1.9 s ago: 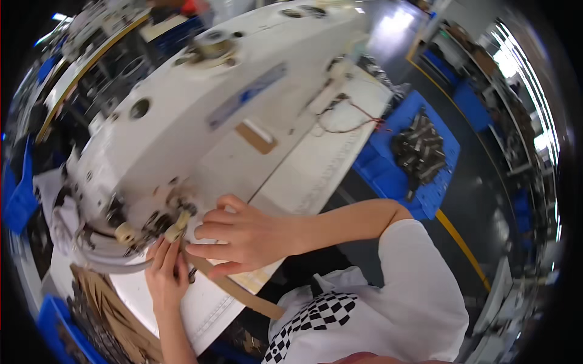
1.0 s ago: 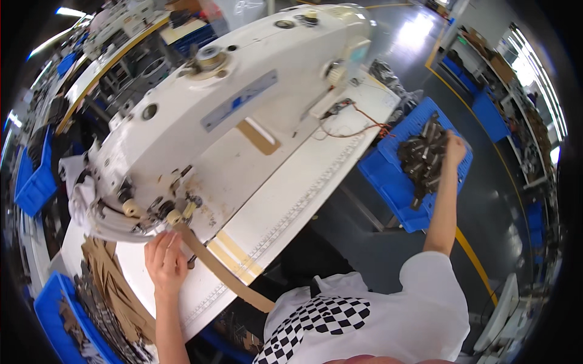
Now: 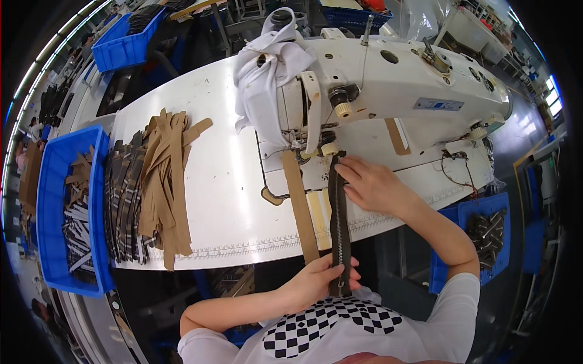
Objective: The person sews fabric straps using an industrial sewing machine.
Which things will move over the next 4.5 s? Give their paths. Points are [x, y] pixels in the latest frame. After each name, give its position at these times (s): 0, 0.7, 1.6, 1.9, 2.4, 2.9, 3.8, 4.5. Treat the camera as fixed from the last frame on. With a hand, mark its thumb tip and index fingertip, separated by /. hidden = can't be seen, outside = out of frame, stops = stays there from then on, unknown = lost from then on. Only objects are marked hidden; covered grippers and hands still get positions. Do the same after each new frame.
tan fabric strip: [302, 213] [297, 211] [302, 203] [301, 205] [296, 200] [304, 220] stops
dark metal zipper: [340, 227] [311, 215] [316, 204] [314, 202] [308, 206] [310, 210] stops
plaid fabric strip: hidden hidden hidden [133, 214] [225, 182] [296, 217] [293, 225] [292, 223]
left hand: [341, 266]/[353, 263] [289, 183]/[297, 171] [267, 177]/[268, 166] [135, 196]/[130, 199] [217, 204]/[216, 199] [283, 184]/[294, 168] [281, 187]/[294, 168] [281, 181]/[292, 162]
right hand: [352, 188]/[341, 170] [316, 184]/[303, 173] [330, 172]/[307, 163] [325, 171]/[311, 167] [269, 190]/[265, 196] [310, 189]/[310, 170] stops

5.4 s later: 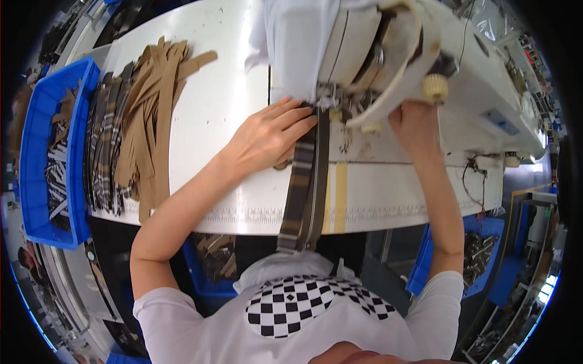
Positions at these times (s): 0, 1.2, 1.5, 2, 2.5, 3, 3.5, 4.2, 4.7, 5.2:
dark metal zipper: [317, 180] [323, 178] [321, 181] [321, 182] [323, 177] [323, 177] [323, 155] [313, 142] hidden hidden
plaid fabric strip: [299, 184] [300, 173] [300, 173] [306, 177] [308, 176] [308, 177] [307, 165] [303, 155] hidden hidden
left hand: [296, 134]/[308, 121] [308, 234]/[325, 241] [301, 230]/[322, 241] [291, 243]/[301, 236] [300, 223]/[306, 212] [305, 148]/[308, 134] [305, 145]/[307, 131] [297, 149]/[298, 140] [292, 136]/[298, 129] [288, 140]/[306, 129]
right hand: [390, 105]/[389, 98] [326, 247]/[317, 239] [324, 250]/[317, 241] [322, 250]/[321, 248] [323, 251]/[319, 245] [325, 241]/[317, 234] [325, 209]/[319, 200] [327, 159]/[316, 147] [337, 139]/[334, 127] [330, 140]/[325, 132]

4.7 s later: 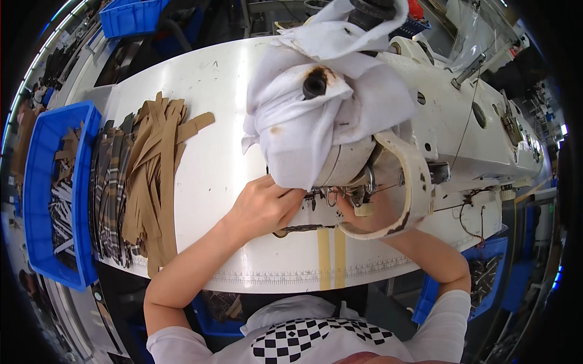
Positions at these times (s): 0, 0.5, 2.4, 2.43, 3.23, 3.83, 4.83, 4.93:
dark metal zipper: hidden hidden [327, 282] [318, 283] [343, 244] [355, 264] [309, 249] [308, 249]
plaid fabric strip: hidden hidden [340, 295] [334, 294] [359, 246] [372, 273] [324, 254] [323, 254]
tan fabric strip: hidden hidden hidden hidden [252, 228] [311, 255] hidden hidden
left hand: [292, 199]/[297, 192] [288, 204]/[305, 193] [329, 292]/[333, 292] [309, 273]/[312, 273] [243, 204]/[241, 188] [305, 229]/[310, 193] [297, 220]/[303, 201] [297, 218]/[302, 201]
right hand: [336, 198]/[332, 187] [329, 200]/[324, 194] [301, 251]/[283, 238] [309, 250]/[294, 237] [347, 234]/[346, 215] [354, 282]/[355, 241] [334, 221]/[319, 203] [333, 221]/[317, 202]

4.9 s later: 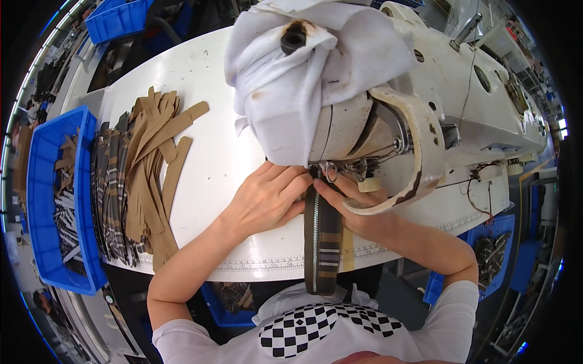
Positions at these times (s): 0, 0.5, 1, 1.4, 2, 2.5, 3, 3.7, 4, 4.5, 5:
dark metal zipper: [314, 232] [314, 233] [326, 226] [319, 236] [316, 230] [314, 240] [314, 240] [315, 241] [319, 241] [319, 232] [321, 224]
plaid fabric strip: [330, 237] [328, 236] [341, 229] [332, 240] [331, 230] [328, 242] [328, 242] [329, 241] [333, 243] [332, 234] [334, 224]
tan fabric strip: hidden hidden [315, 223] [308, 224] [304, 214] [303, 260] [305, 240] [305, 242] [308, 246] [310, 242] [313, 238]
plaid fabric strip: hidden hidden hidden [112, 200] [282, 233] [297, 237] [289, 238] [290, 236] [297, 236] [304, 229] [305, 220]
left hand: [300, 200]/[304, 183] [299, 201]/[304, 179] [140, 172]/[133, 170] [106, 189]/[105, 187] [260, 188]/[282, 175] [294, 186]/[311, 169] [291, 192]/[304, 176] [293, 186]/[305, 172] [293, 186]/[310, 170] [293, 187]/[310, 173] [299, 184]/[312, 167]
right hand: [338, 201]/[320, 183] [336, 196]/[318, 179] [362, 177]/[340, 170] [335, 195]/[318, 189] [275, 236]/[278, 239] [320, 202]/[323, 173] [329, 203]/[327, 180] [323, 206]/[325, 180] [325, 207]/[327, 183] [325, 201]/[323, 179] [390, 137]/[390, 128]

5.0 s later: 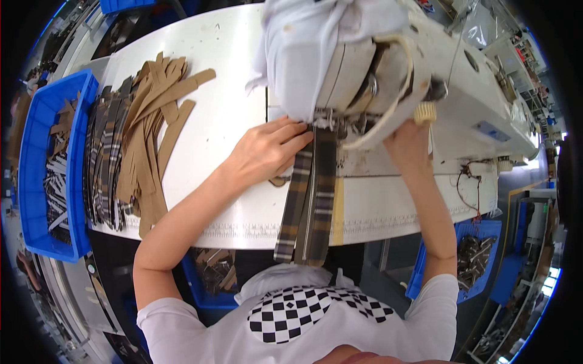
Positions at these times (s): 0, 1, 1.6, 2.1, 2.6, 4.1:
plaid fabric strip: [295, 195] [300, 183] [303, 188] [305, 192] [303, 192] hidden
left hand: [294, 156]/[307, 140] [307, 242]/[323, 244] [289, 257]/[298, 248] [304, 184]/[308, 172] [298, 166]/[303, 153] [287, 156]/[290, 149]
right hand: [383, 120]/[384, 112] [322, 257]/[317, 253] [320, 262]/[317, 260] [321, 264]/[316, 258] [322, 249]/[317, 241] [325, 161]/[321, 154]

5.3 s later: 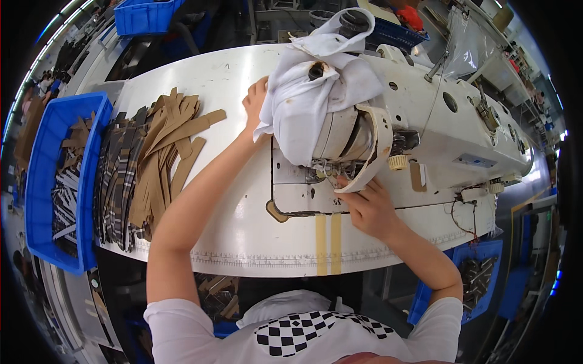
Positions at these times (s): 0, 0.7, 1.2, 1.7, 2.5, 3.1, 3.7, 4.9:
tan fabric strip: hidden hidden hidden [174, 192] [302, 243] [307, 244] [283, 242] [303, 234]
dark metal zipper: hidden hidden hidden hidden hidden hidden [486, 279] [362, 236]
left hand: [286, 114]/[288, 98] [136, 143]/[156, 134] [125, 205]/[125, 198] [183, 170]/[184, 168] [288, 201]/[290, 194] [298, 203]/[299, 190] [287, 192]/[300, 178] [358, 257]/[369, 259]
right hand: [350, 198]/[341, 192] [364, 182]/[354, 182] [307, 265]/[288, 271] [282, 312]/[268, 327] [311, 224]/[312, 199] [311, 215]/[314, 184] [482, 272]/[481, 278] [374, 219]/[359, 198]

